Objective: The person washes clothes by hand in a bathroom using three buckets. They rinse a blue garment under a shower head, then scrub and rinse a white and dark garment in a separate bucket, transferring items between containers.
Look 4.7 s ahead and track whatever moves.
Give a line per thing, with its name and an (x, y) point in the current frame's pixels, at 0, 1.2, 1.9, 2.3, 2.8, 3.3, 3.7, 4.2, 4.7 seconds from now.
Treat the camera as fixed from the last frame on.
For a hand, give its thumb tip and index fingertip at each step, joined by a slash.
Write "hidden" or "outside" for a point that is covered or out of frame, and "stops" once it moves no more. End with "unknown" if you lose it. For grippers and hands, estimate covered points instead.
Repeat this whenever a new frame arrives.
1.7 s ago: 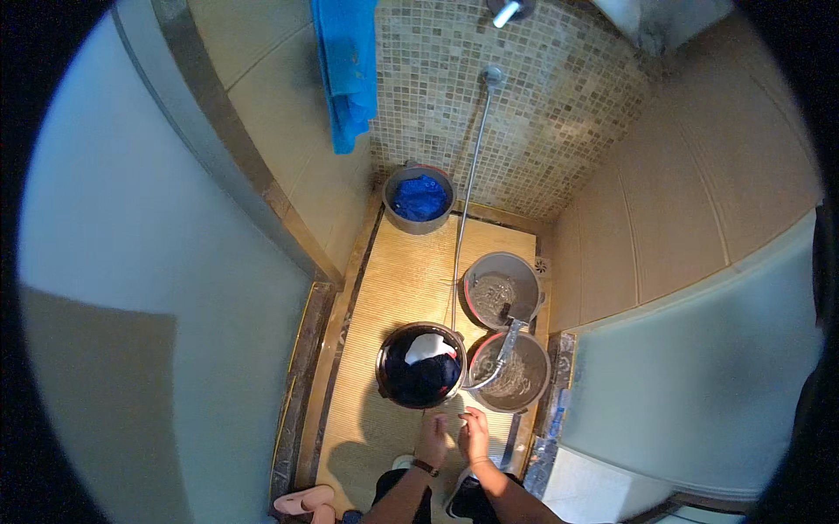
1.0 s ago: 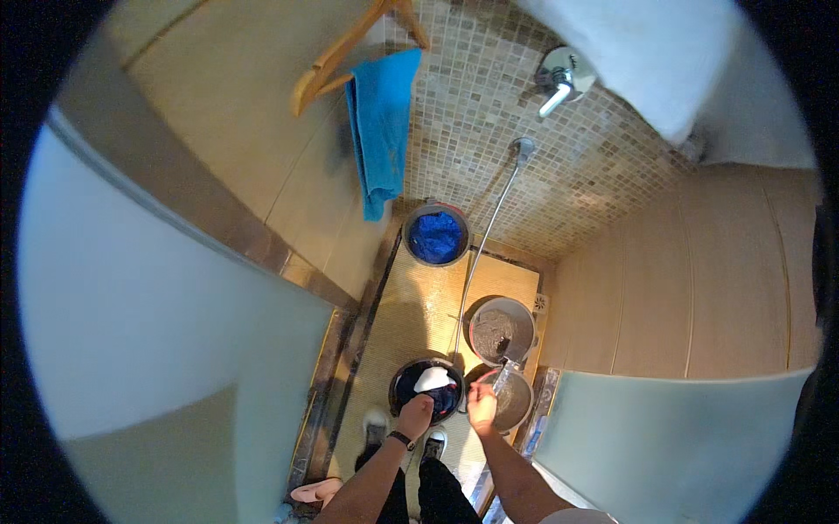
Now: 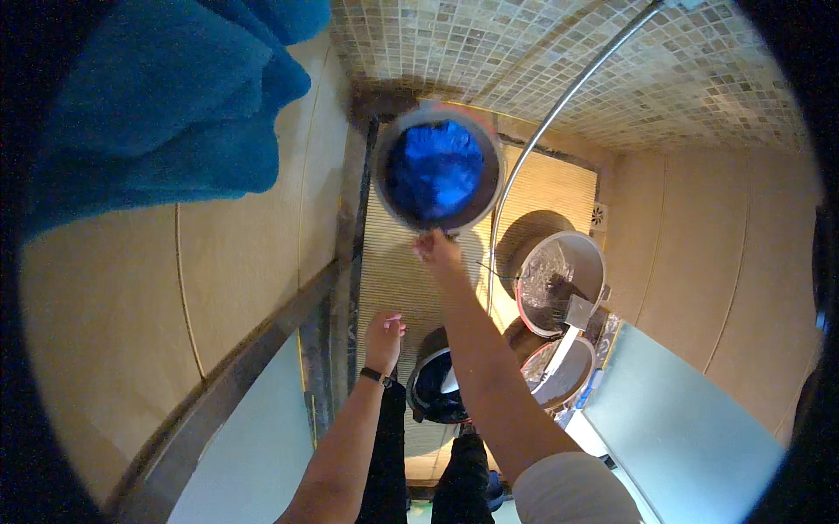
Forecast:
grey plastic bucket with red handle: (439, 170) (452, 254) (428, 271) (394, 301) (367, 324) (383, 300) (384, 304) (419, 288) (412, 279)
blue garment: (435, 170) (443, 254) (429, 263) (384, 268) (410, 275) (463, 265) (461, 255) (423, 255) (427, 243)
left hand: (396, 320)/(398, 316) (417, 333)/(407, 322) (409, 307)/(402, 304) (366, 330)/(362, 333) (382, 332)/(379, 333) (395, 332)/(394, 341) (387, 327)/(381, 337) (386, 311)/(382, 318) (392, 313)/(388, 313)
right hand: (434, 227)/(426, 234) (447, 288)/(451, 257) (440, 295)/(453, 276) (389, 304)/(405, 267) (406, 301)/(408, 289) (495, 304)/(496, 284) (495, 297)/(495, 282) (431, 303)/(441, 280) (522, 305)/(527, 292)

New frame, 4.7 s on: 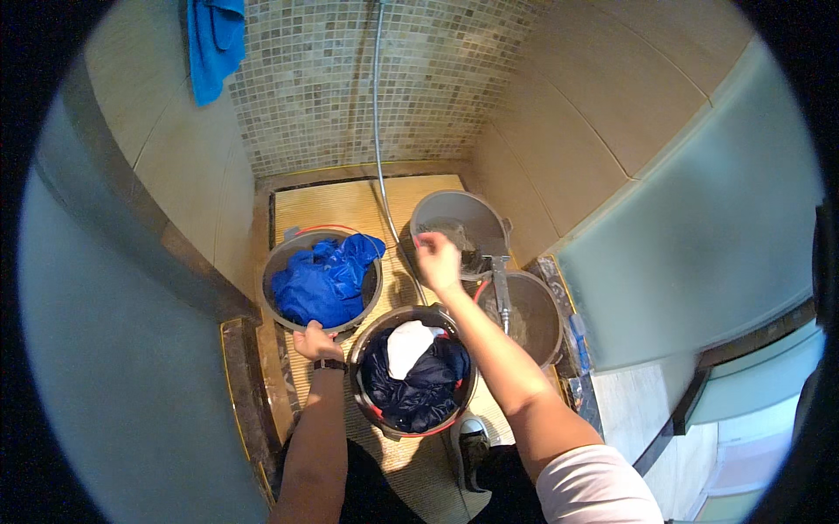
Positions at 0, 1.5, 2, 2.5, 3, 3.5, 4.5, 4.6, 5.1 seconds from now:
grey plastic bucket with red handle: (321, 280) (350, 261) (371, 261) (347, 263) stops
chrome handheld shower head: (497, 263) (396, 231) (381, 242) (383, 245) (385, 243) (445, 221) (454, 224) (451, 225) (445, 244)
left hand: (315, 325)/(310, 325) (345, 304)/(347, 314) (360, 288)/(343, 271) (342, 313)/(325, 303) (349, 296)/(319, 287) (373, 286)/(343, 271) (461, 249)/(452, 255) (454, 249)/(444, 256) (450, 268)/(438, 258)
right hand: (424, 249)/(423, 238) (423, 288)/(425, 269) (408, 297)/(407, 275) (405, 300)/(409, 278) (412, 298)/(418, 277) (437, 280)/(452, 267) (438, 283)/(456, 273) (439, 284)/(455, 272) (445, 272)/(454, 277)

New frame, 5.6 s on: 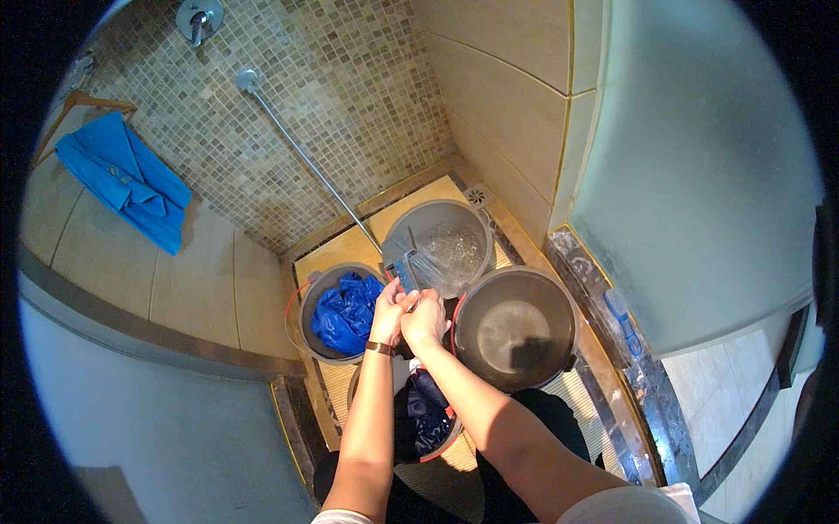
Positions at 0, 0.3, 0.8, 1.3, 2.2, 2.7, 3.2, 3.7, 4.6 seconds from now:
chrome handheld shower head: (402, 266) (401, 265) (396, 256) (364, 250) (311, 190) (295, 178) (305, 189) (284, 205) (306, 203)
left hand: (415, 292)/(406, 278) (414, 295)/(403, 277) (410, 291)/(399, 271) (391, 292)/(383, 272) (341, 249)/(317, 220) (334, 222)/(308, 215) (337, 215)/(309, 215) (332, 228)/(309, 227) (355, 236)/(325, 235)
right hand: (405, 297)/(423, 300) (403, 299)/(422, 301) (402, 304)/(420, 288) (402, 351)/(408, 306) (366, 354)/(373, 270) (378, 326)/(374, 246) (403, 327)/(393, 272) (408, 321)/(393, 286) (422, 318)/(407, 290)

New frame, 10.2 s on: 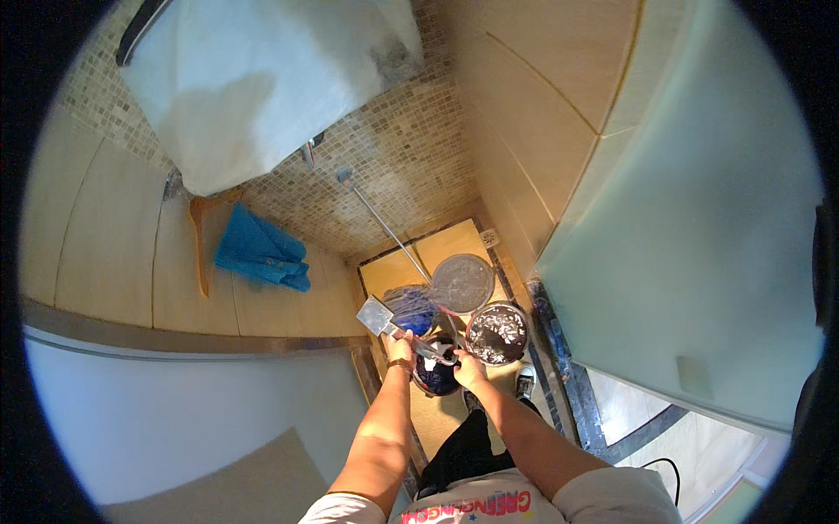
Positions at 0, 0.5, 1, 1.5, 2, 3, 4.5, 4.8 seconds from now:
chrome handheld shower head: (383, 321) (381, 323) (399, 320) (410, 316) stops
left hand: (411, 331)/(402, 329) (403, 329)/(395, 327) (410, 323)/(403, 323) (435, 340)/(429, 338) (466, 374)/(464, 370) (479, 441)/(474, 436) (450, 368)/(442, 359) (448, 364)/(448, 366)
right hand: (457, 367)/(457, 351) (453, 373)/(454, 358) (453, 362)/(453, 350) (460, 359)/(458, 349) (470, 367)/(465, 358) (446, 444)/(445, 442) (451, 365)/(440, 355) (445, 350)/(441, 351)

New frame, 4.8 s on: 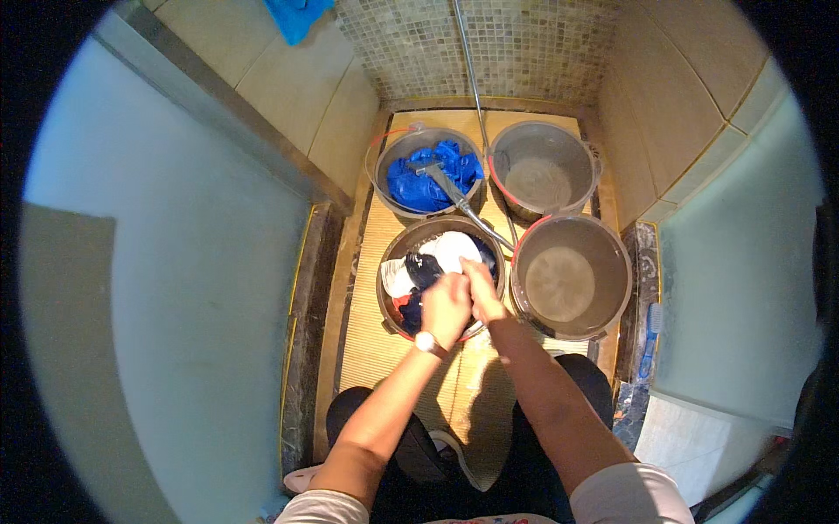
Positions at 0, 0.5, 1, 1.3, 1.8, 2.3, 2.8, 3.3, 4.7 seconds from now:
white and navy garment: (433, 274) (441, 275) (445, 304) (447, 316) (445, 321) (445, 319) (449, 320) (449, 311) (448, 318)
left hand: (459, 282)/(457, 286) (426, 305)/(426, 304) (433, 341)/(430, 341) (433, 333)/(427, 327) (444, 325)/(441, 297) (442, 294)/(448, 294) (453, 301)/(446, 312) (443, 318)/(432, 314) (463, 305)/(458, 308)
right hand: (462, 264)/(454, 263) (446, 301)/(445, 279) (458, 339)/(465, 335) (457, 329)/(461, 311) (457, 321)/(451, 296) (467, 329)/(452, 328) (457, 304)/(455, 304) (448, 315)/(449, 312) (475, 299)/(476, 299)

